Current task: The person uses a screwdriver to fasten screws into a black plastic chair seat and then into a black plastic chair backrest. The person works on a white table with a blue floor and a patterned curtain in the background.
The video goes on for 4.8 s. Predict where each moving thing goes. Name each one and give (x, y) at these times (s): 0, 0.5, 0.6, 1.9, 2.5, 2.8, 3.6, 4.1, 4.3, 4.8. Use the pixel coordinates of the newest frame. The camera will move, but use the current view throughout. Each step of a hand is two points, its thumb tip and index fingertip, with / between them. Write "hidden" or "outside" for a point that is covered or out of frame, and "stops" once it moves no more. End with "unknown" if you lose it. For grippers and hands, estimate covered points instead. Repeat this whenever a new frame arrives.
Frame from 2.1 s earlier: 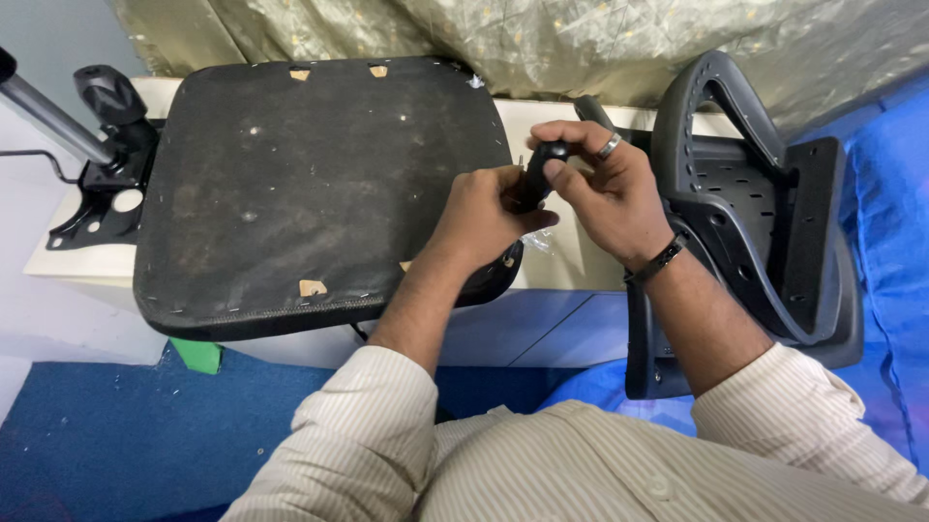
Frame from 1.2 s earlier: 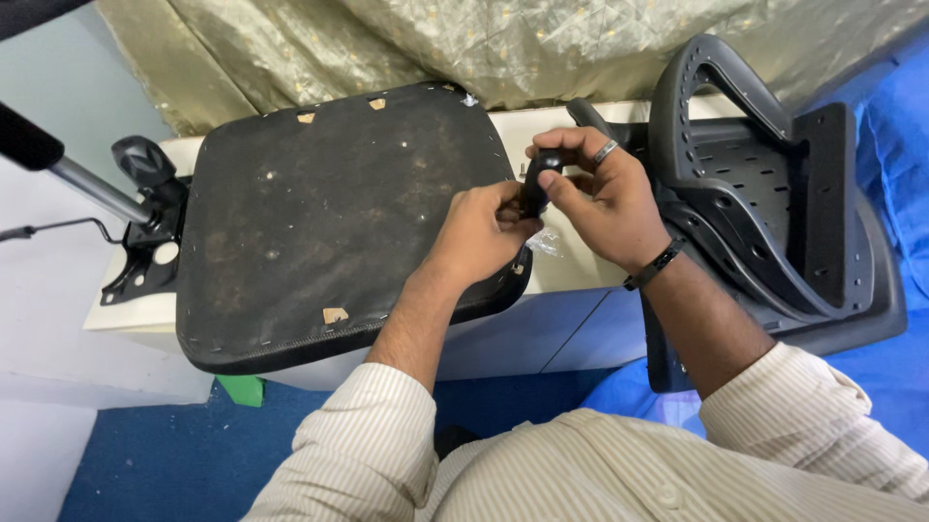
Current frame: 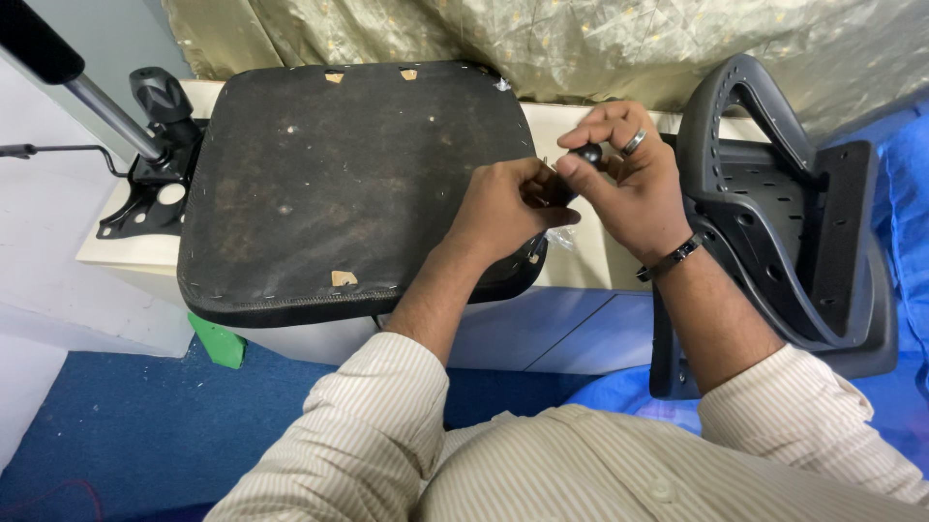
small metal screw: (534, 258) (533, 257) (531, 256) (545, 241) (541, 250) (536, 252) stops
left hand: (572, 215)/(553, 197) (580, 203)/(557, 176) (575, 203)/(549, 177) (552, 216)/(546, 194) (576, 219)/(570, 201) (573, 217)/(567, 194) (560, 221)/(536, 197) (568, 207)/(558, 181) (568, 215)/(543, 199) (564, 212)/(552, 197)
right hand: (566, 168)/(572, 152) (569, 162)/(567, 136) (566, 170)/(572, 132) (544, 199)/(553, 164) (576, 177)/(588, 144) (576, 174)/(593, 129) (559, 176)/(569, 146) (570, 154)/(560, 132) (559, 155)/(561, 143) (565, 160)/(572, 129)

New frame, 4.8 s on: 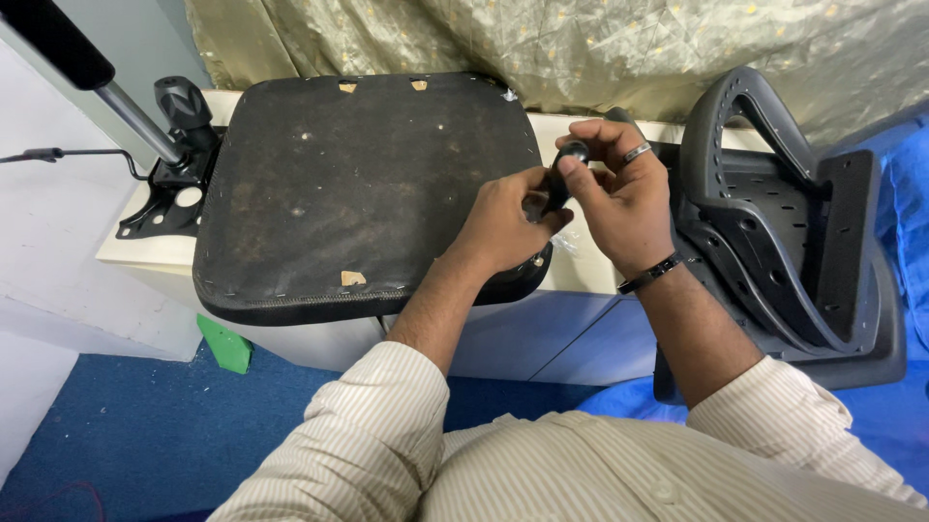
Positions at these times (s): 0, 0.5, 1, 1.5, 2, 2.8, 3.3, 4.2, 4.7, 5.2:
black-handled screwdriver: (559, 190) (566, 191) (567, 197) (569, 201) (571, 197) (601, 179) (590, 174) (594, 171) (591, 179) (582, 187)
left hand: (567, 216)/(556, 202) (576, 219)/(572, 172) (574, 220)/(565, 182) (573, 228)/(564, 192) (530, 262)/(531, 236) (526, 269)/(527, 261) (541, 260)/(544, 250) (534, 271)/(532, 256) (525, 267)/(522, 260) (525, 264)/(526, 252)
right hand: (567, 166)/(574, 137) (585, 168)/(585, 138) (578, 179)/(579, 146) (578, 181)/(585, 144) (569, 184)/(585, 136) (605, 164)/(626, 119) (600, 160)/(620, 114) (606, 154)/(625, 109) (604, 158)/(622, 116) (593, 168)/(608, 127)

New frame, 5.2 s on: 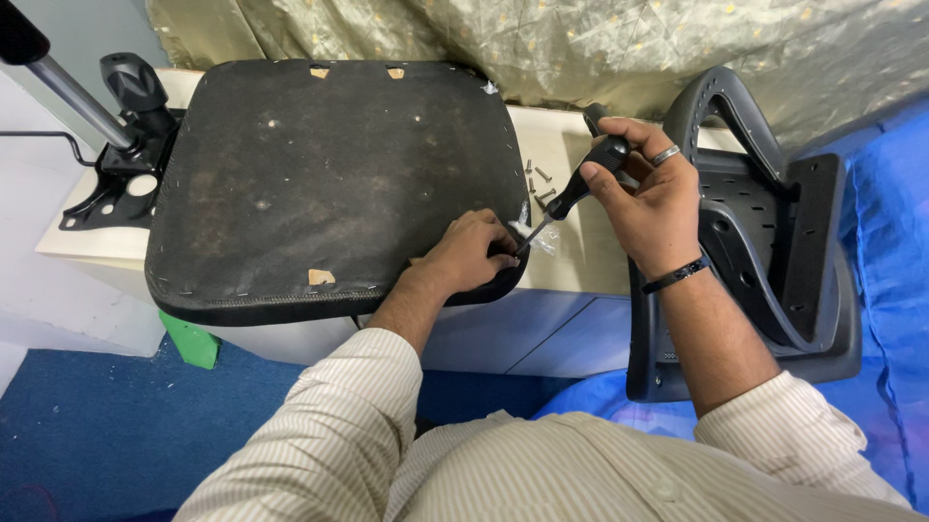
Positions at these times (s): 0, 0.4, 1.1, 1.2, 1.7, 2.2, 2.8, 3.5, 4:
black-handled screwdriver: (573, 190) (567, 192) (564, 196) (563, 196) (561, 202) (562, 202) (569, 200) (558, 186) (549, 188)
left hand: (512, 265)/(512, 252) (500, 262)/(514, 252) (505, 265)/(515, 255) (506, 265)/(515, 254) (507, 263)/(512, 254) (508, 263)/(515, 252) (505, 263)/(519, 225) (515, 266)/(513, 252) (525, 263)/(515, 252)
right hand: (585, 172)/(601, 129) (579, 177)/(592, 126) (574, 184)/(583, 136) (576, 184)/(585, 137) (585, 182)/(584, 145) (577, 168)/(587, 141) (591, 166)/(597, 142) (565, 156)/(573, 112) (548, 159)/(560, 133)

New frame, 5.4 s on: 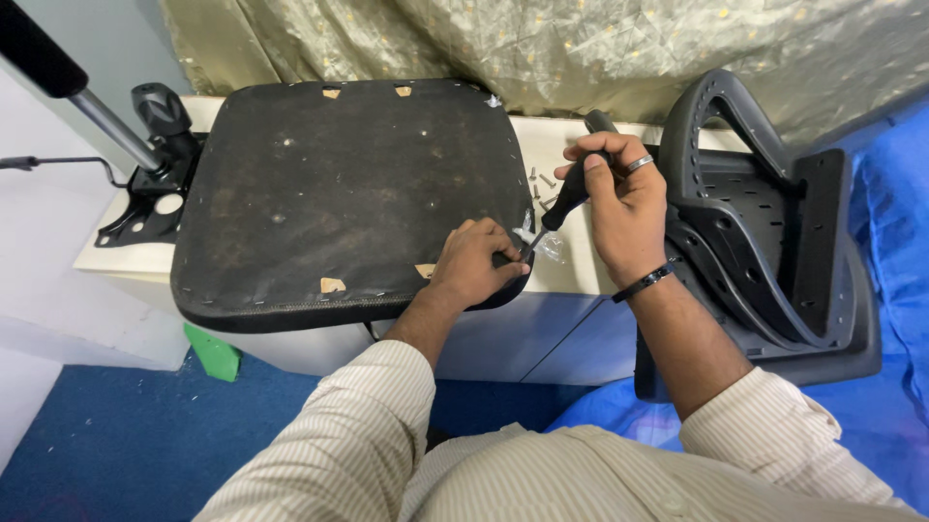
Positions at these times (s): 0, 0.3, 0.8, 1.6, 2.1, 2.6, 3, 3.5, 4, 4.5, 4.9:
black-handled screwdriver: (566, 200) (564, 203) (550, 209) (543, 201) (538, 202) (538, 204) (536, 203) (546, 186) (559, 184) (549, 188) (540, 190)
right hand: (590, 157)/(581, 146) (573, 162)/(581, 124) (547, 173)/(559, 135) (560, 169)/(564, 137) (544, 170)/(558, 139) (535, 172)/(559, 150) (532, 162)/(544, 151) (545, 163)/(562, 120) (564, 157)/(581, 115) (567, 136)/(566, 124) (551, 143)/(553, 128)

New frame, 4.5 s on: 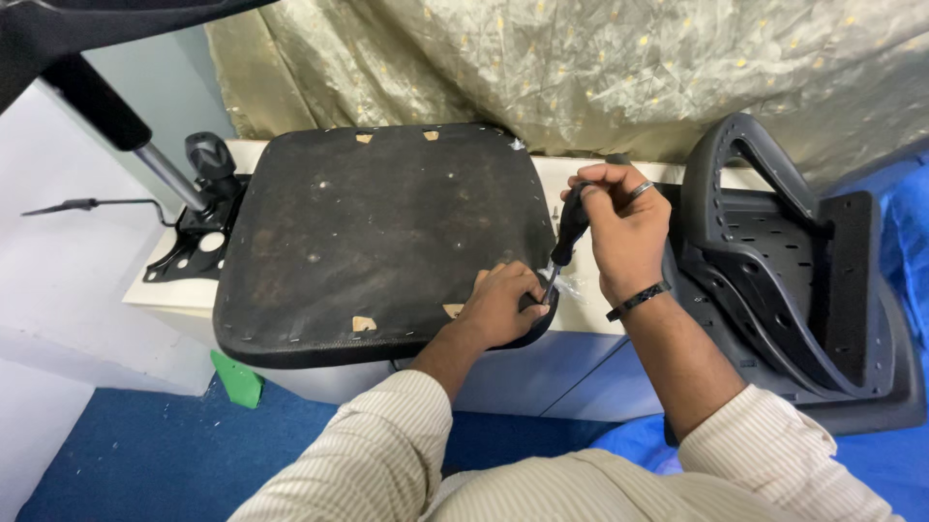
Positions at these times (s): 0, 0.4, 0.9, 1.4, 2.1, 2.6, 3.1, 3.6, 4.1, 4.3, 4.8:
black-handled screwdriver: (569, 236) (560, 238) (544, 253) (555, 247) (565, 238) (559, 244) (557, 247) (559, 242) (566, 244) (572, 241) (569, 255)
left hand: (542, 313)/(537, 303) (542, 311)/(543, 303) (544, 312)/(534, 301) (548, 313)/(540, 303) (546, 312)/(535, 305) (548, 309)/(538, 301) (551, 310)/(534, 300) (572, 251)/(558, 225) (571, 266)/(562, 244) (577, 272)/(563, 241) (585, 269)/(565, 244)
right hand: (586, 189)/(585, 178) (571, 196)/(572, 182) (537, 230)/(542, 201) (556, 212)/(552, 194) (581, 196)/(573, 171) (555, 219)/(567, 195) (555, 215)/(561, 193) (557, 221)/(558, 196) (569, 221)/(566, 191) (587, 213)/(590, 177) (568, 230)/(571, 212)

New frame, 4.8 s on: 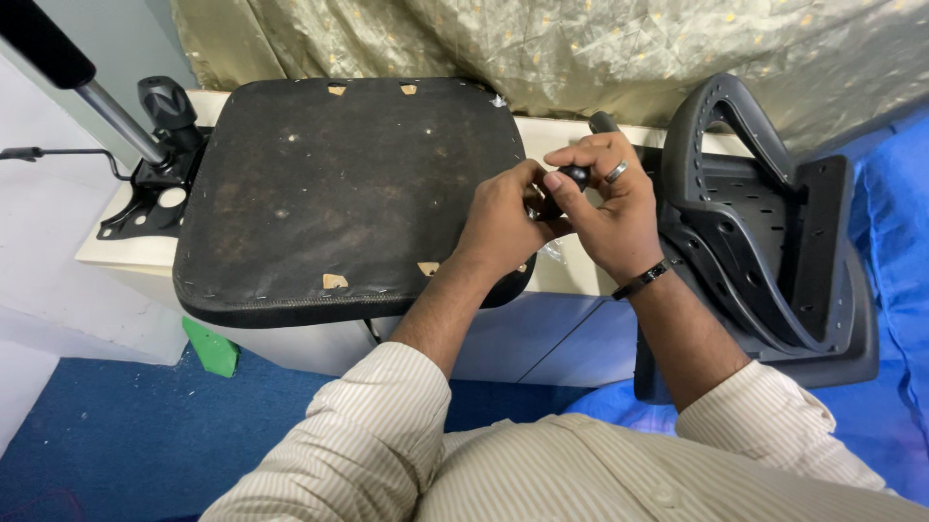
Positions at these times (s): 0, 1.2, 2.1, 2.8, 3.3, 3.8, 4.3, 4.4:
black-handled screwdriver: (550, 207) (553, 198) (548, 201) (533, 196) (536, 198) (479, 193) (489, 204) (490, 202)
left hand: (567, 222)/(546, 197) (555, 231)/(545, 213) (555, 227)/(542, 216) (542, 232)/(536, 209) (542, 220)/(534, 212) (484, 195)/(479, 217) (493, 208)/(488, 226) (493, 208)/(488, 227)
right hand: (550, 180)/(552, 160) (572, 178)/(573, 146) (549, 199)/(562, 157) (543, 193)/(554, 149) (570, 172)/(575, 135) (533, 259)/(543, 251) (532, 267)/(536, 260) (532, 268)/(530, 261)

